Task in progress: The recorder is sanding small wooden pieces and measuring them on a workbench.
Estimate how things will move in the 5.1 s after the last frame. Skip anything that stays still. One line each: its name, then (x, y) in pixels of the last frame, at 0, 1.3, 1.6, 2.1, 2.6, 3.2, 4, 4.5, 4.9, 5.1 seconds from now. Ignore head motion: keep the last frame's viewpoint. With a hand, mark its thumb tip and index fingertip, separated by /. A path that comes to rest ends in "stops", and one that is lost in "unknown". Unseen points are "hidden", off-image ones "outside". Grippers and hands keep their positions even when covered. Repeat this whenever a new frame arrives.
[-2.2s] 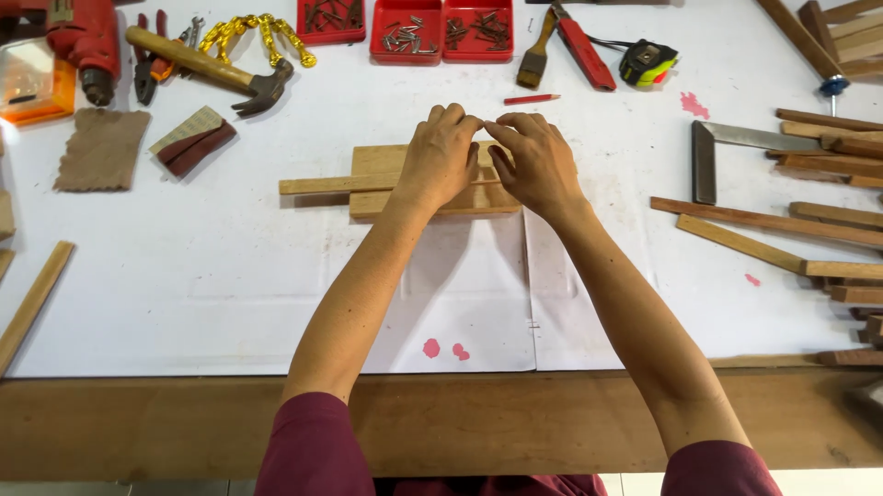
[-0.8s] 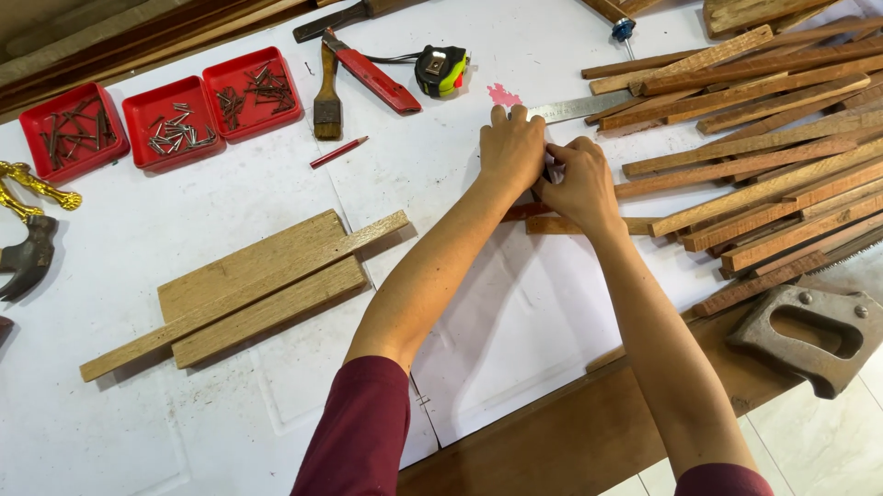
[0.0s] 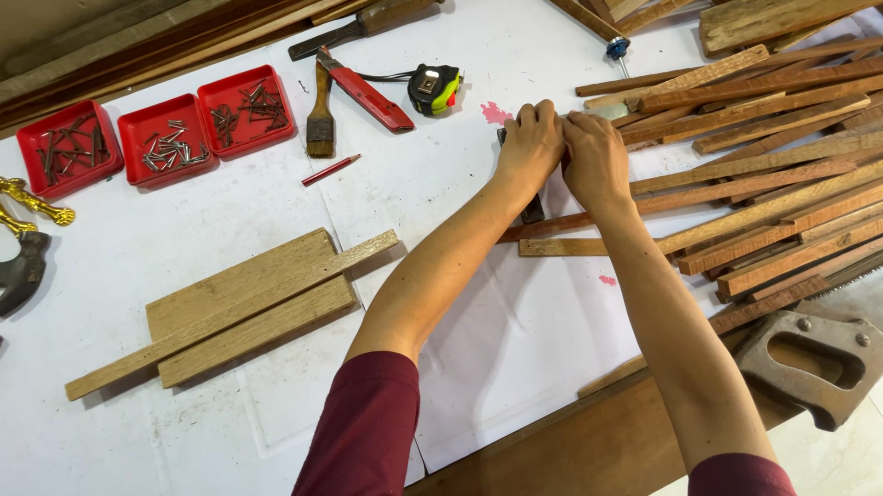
steel try square with dark handle: (568, 120) (298, 236) (262, 305) (271, 317) (279, 326) (279, 326) (279, 326) (287, 311) (250, 325) (218, 340)
long light wooden strip: (240, 313) (240, 313) (240, 313) (240, 313) (208, 320) (157, 330) (101, 359) (93, 363) stops
left hand: (545, 134)/(540, 126) (237, 270)/(234, 248) (195, 345)/(197, 329) (212, 347)/(212, 345) (235, 311)/(240, 289) (228, 305)/(235, 289) (212, 326)/(222, 301) (283, 320)/(292, 300) (240, 340)/(256, 308) (201, 362)/(218, 327)
right hand: (570, 142)/(563, 119) (273, 267)/(238, 253) (233, 342)/(207, 319) (244, 351)/(223, 325) (287, 291)/(267, 277) (280, 274)/(260, 271) (289, 280)/(256, 272) (382, 291)/(363, 271) (340, 284)/(322, 277) (301, 301)/(279, 292)

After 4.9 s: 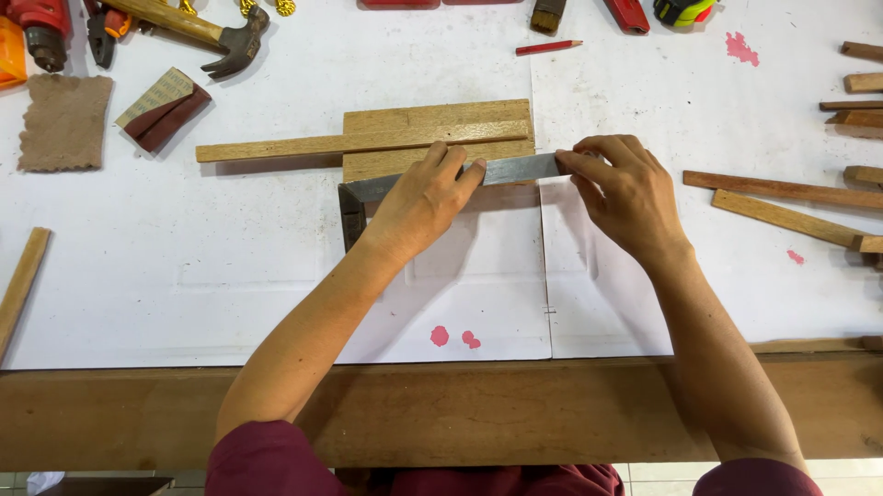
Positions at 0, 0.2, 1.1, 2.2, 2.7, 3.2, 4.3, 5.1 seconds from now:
steel try square with dark handle: (448, 178) (417, 179) (384, 178) (385, 182) (384, 179) (383, 177) (385, 176) (383, 166)
left hand: (448, 185)/(476, 163) (409, 188)/(436, 164) (453, 186)/(457, 145) (440, 175)/(443, 161) (442, 179)/(458, 144) (441, 180)/(462, 156) (445, 176)/(457, 148) (440, 167)/(451, 148)
right hand: (572, 173)/(563, 158) (531, 173)/(520, 155) (519, 176)/(519, 154) (506, 180)/(517, 166) (506, 181)/(517, 160) (512, 183)/(519, 138) (507, 180)/(505, 154) (486, 178)/(477, 151)

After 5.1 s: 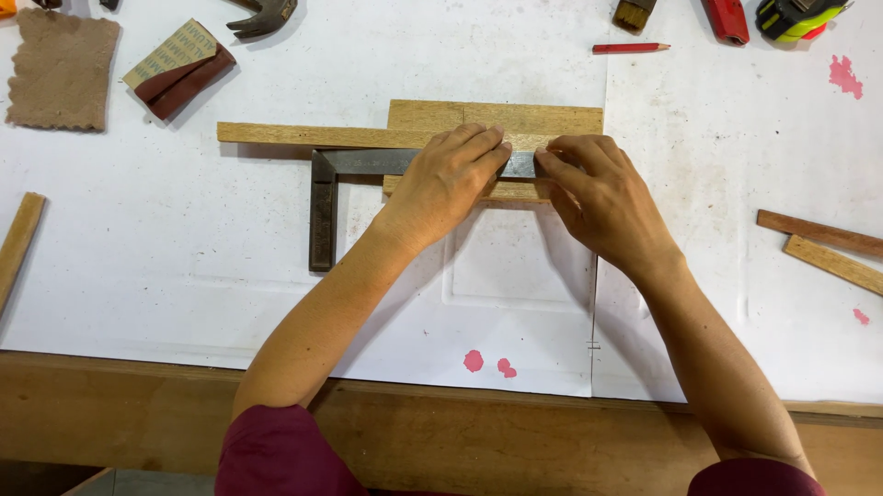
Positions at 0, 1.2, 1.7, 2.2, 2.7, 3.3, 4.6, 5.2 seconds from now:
short red pencil: (631, 48) (641, 44) (636, 43) (578, 9) (487, 135) (481, 144) (466, 112) (465, 120)
left hand: (489, 169)/(504, 148) (606, 45)/(618, 42) (607, 49)/(621, 40) (548, 45)/(567, 34) (481, 150)/(503, 127) (475, 160)/(496, 138) (482, 122)/(486, 128) (482, 137)/(479, 140)
right hand: (543, 189)/(538, 158) (659, 61)/(655, 26) (650, 72)/(646, 42) (598, 80)/(590, 30) (508, 185)/(507, 135) (509, 186)/(508, 153) stops

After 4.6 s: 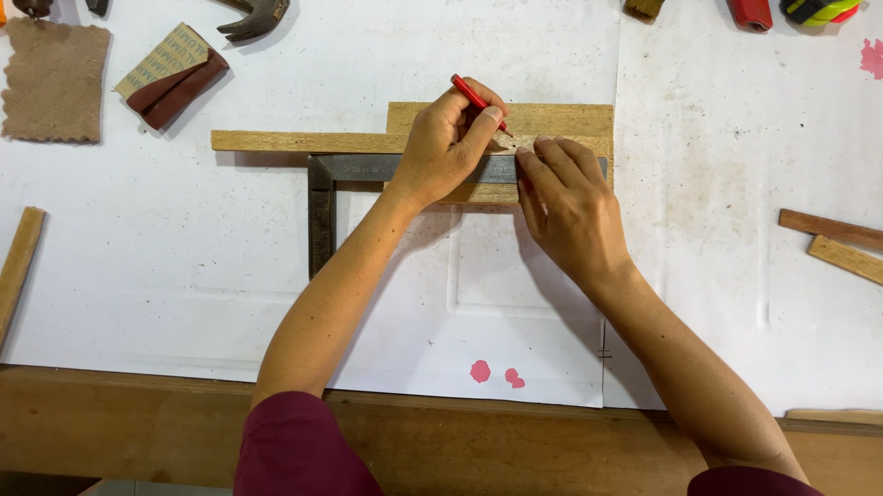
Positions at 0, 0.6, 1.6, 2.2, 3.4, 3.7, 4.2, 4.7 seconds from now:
short red pencil: (481, 105) (480, 114) (486, 116) (486, 115) (489, 99) (544, 87) (727, 51) (735, 49)
left hand: (498, 112)/(502, 118) (498, 128)/(495, 131) (503, 131)/(500, 128) (502, 132)/(497, 129) (505, 107)/(507, 103) (550, 110)/(553, 94) (693, 61)/(695, 48) (704, 37)/(704, 39)
right hand: (521, 177)/(522, 153) (527, 178)/(523, 147) (528, 175)/(525, 144) (528, 175)/(524, 144) (535, 180)/(538, 130) (555, 163)/(573, 102) (742, 71)/(762, 34) (743, 58)/(739, 46)

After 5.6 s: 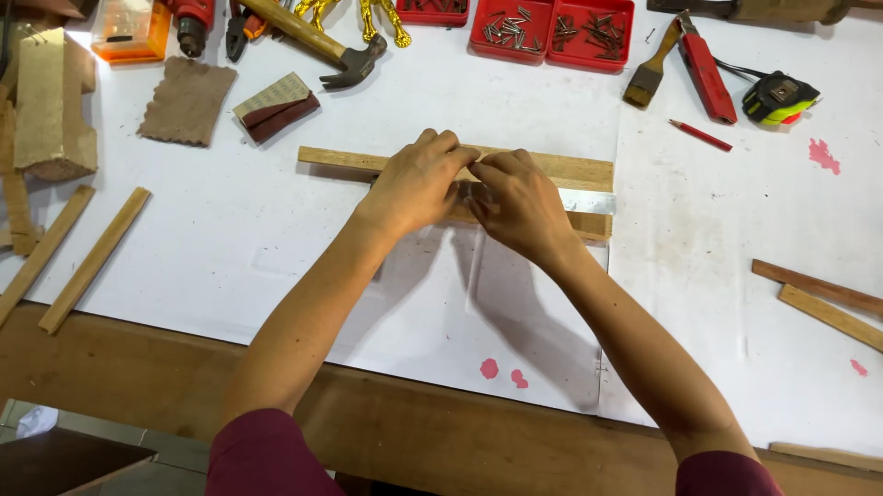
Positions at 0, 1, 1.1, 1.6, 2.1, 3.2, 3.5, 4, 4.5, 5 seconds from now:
steel try square with dark handle: (466, 192) (462, 193) (464, 193) (543, 175) (722, 159) (871, 131) (854, 140) stops
left hand: (454, 189)/(473, 156) (432, 216)/(440, 191) (433, 214)/(443, 188) (504, 190)/(521, 174) (693, 167)/(716, 154) (856, 144)/(865, 129) (835, 154)/(846, 145) (836, 131)/(849, 119) (668, 139)/(689, 99) (501, 177)/(503, 139)
right hand: (472, 199)/(473, 172) (464, 210)/(449, 179) (459, 212)/(450, 176) (561, 200)/(540, 167) (752, 184)/(759, 148) outside outside (873, 133)/outside (693, 144)/(712, 104) (517, 181)/(515, 141)

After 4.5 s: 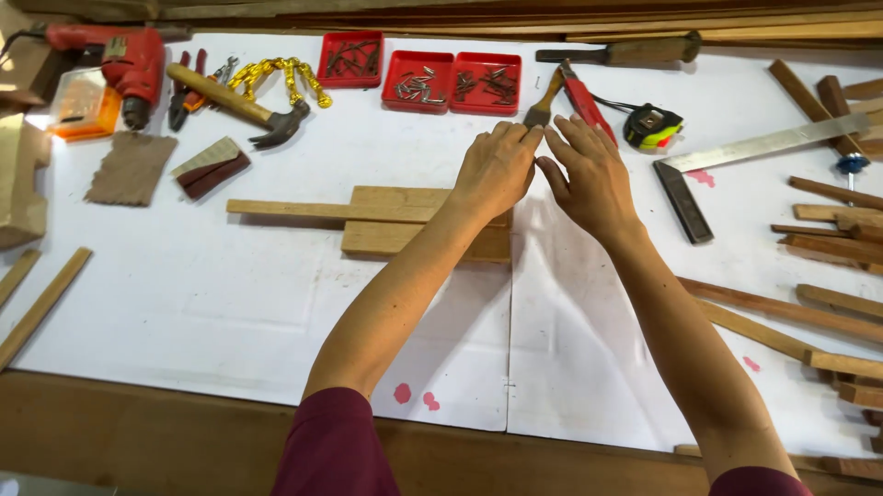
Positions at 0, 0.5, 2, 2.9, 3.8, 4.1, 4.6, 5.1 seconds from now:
short light wooden strip: (39, 311) (39, 311) (12, 305) (208, 212) (389, 260) (395, 270) stops
left hand: (528, 161)/(536, 129) (396, 202)/(392, 171) (38, 321)/(34, 303) (229, 226)/(225, 215) (405, 284)/(393, 253) (414, 297)/(400, 259) (419, 302)/(398, 262) (429, 256)/(407, 215)
right hand: (540, 163)/(546, 130) (406, 204)/(399, 171) (56, 300)/(27, 297) (262, 211)/(225, 201) (422, 266)/(398, 245) (426, 275)/(402, 254) (422, 282)/(403, 259) (429, 244)/(425, 223)

